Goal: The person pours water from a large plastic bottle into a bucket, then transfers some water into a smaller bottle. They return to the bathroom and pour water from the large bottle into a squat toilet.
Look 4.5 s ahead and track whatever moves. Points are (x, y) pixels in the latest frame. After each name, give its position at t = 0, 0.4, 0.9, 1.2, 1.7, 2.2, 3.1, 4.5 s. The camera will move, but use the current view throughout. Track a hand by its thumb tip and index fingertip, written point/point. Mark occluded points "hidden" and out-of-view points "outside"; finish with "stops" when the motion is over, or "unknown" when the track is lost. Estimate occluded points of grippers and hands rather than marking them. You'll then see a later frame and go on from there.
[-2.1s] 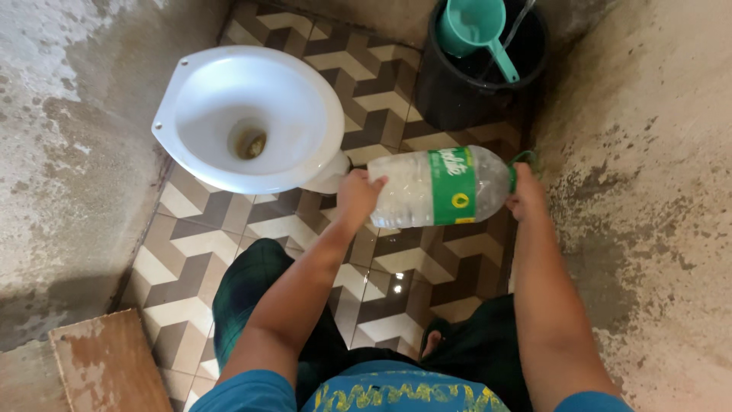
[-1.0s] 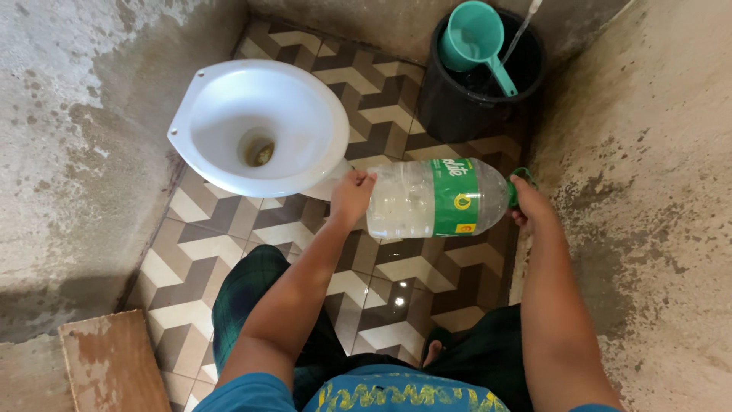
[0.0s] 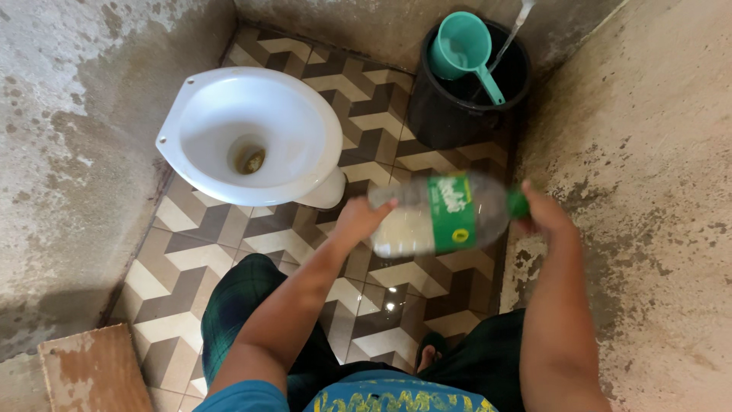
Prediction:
large clear plastic bottle with green label: (440, 213) (441, 193) (451, 148) (446, 168) (443, 173) (446, 157) (458, 156) (438, 201)
green bottle cap: (519, 205) (521, 195) (544, 167) (532, 172) (527, 178) (540, 165) (550, 166) (516, 209)
left hand: (394, 200)/(369, 207) (387, 187)/(371, 180) (386, 178)/(367, 151) (390, 182)/(372, 161) (382, 191)/(370, 174) (377, 188)/(359, 168) (385, 182)/(372, 165) (380, 193)/(371, 188)
right hand: (530, 178)/(520, 207) (522, 185)/(515, 187) (545, 167)/(533, 162) (540, 167)/(531, 160) (532, 170)/(534, 166) (541, 161)/(536, 153) (554, 157)/(554, 157) (525, 190)/(514, 202)

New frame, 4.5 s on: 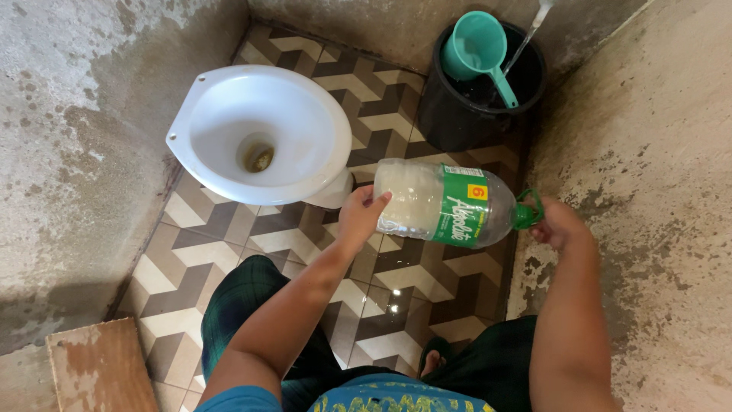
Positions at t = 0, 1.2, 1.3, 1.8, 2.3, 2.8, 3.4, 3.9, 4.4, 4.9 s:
large clear plastic bottle with green label: (446, 205) (453, 174) (469, 153) (446, 166) (439, 187) (434, 172) (524, 183) (524, 182) (441, 197) (427, 204)
green bottle cap: (526, 215) (538, 179) (571, 174) (548, 177) (527, 181) (525, 177) (572, 182) (616, 186) (489, 169) (443, 191)
left hand: (388, 195)/(379, 190) (409, 190)/(380, 179) (411, 191)/(381, 177) (405, 185)/(378, 168) (400, 191)/(361, 172) (406, 180)/(364, 153) (494, 270)/(470, 193) (470, 231)/(443, 176) (386, 195)/(391, 204) (410, 228)/(388, 206)
right hand: (536, 196)/(524, 208) (540, 174)/(533, 170) (558, 172)/(548, 165) (537, 165)/(533, 165) (528, 167)/(527, 165) (529, 167)/(522, 166) (611, 173)/(601, 169) (625, 170)/(605, 169) (488, 185)/(487, 160) (448, 182)/(445, 157)

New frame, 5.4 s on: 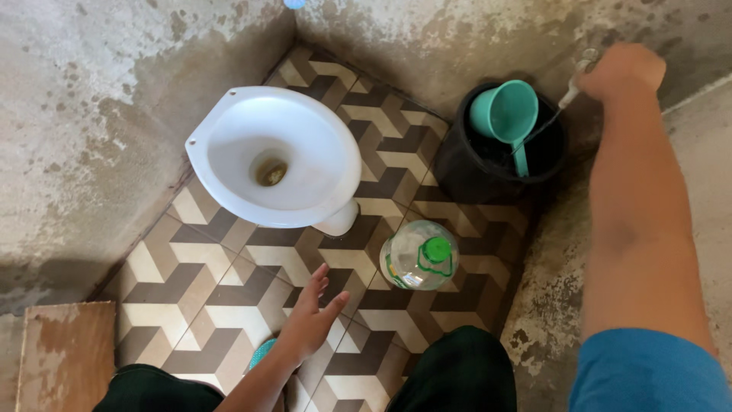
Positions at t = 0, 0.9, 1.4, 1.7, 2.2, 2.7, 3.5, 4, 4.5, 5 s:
large clear plastic bottle with green label: (420, 256) (420, 256) (403, 253) (409, 243) (428, 241) (396, 290) (388, 294) (391, 295) (384, 298) (389, 291)
green bottle cap: (437, 248) (437, 248) (421, 239) (435, 215) (481, 226) (394, 287) (388, 276) (388, 276) (379, 274) hidden
white faucet knob: (592, 58) (595, 80) stops
left hand: (344, 295)/(323, 265) (374, 285)/(365, 260) (383, 251)/(377, 230) (367, 244)/(362, 229) (364, 241)/(363, 230) (396, 299)/(408, 274) (393, 290)/(391, 259) (384, 276)/(398, 255) (386, 283)/(383, 250) (352, 256)/(346, 259)
right hand: (584, 74)/(606, 64) (501, 221)/(523, 184) (404, 259)/(445, 226) (418, 225)/(441, 210) (461, 229)/(477, 214) (394, 288)/(398, 260) (382, 287)/(388, 257) (380, 285)/(386, 255) (374, 292)/(377, 245) (387, 280)/(392, 252)

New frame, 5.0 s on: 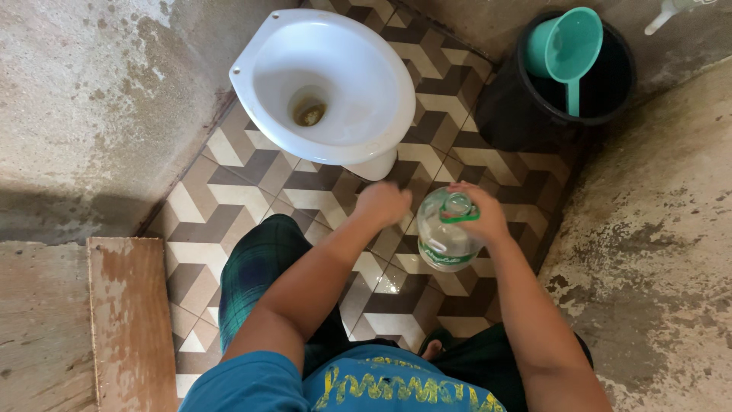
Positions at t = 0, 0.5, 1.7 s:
large clear plastic bottle with green label: (447, 230) (460, 212) (494, 128)
left hand: (403, 196)/(395, 200) (449, 239)/(432, 235) (355, 118)/(344, 88)
right hand: (444, 220)/(449, 192) (425, 180)/(431, 149) (416, 148)/(423, 123)

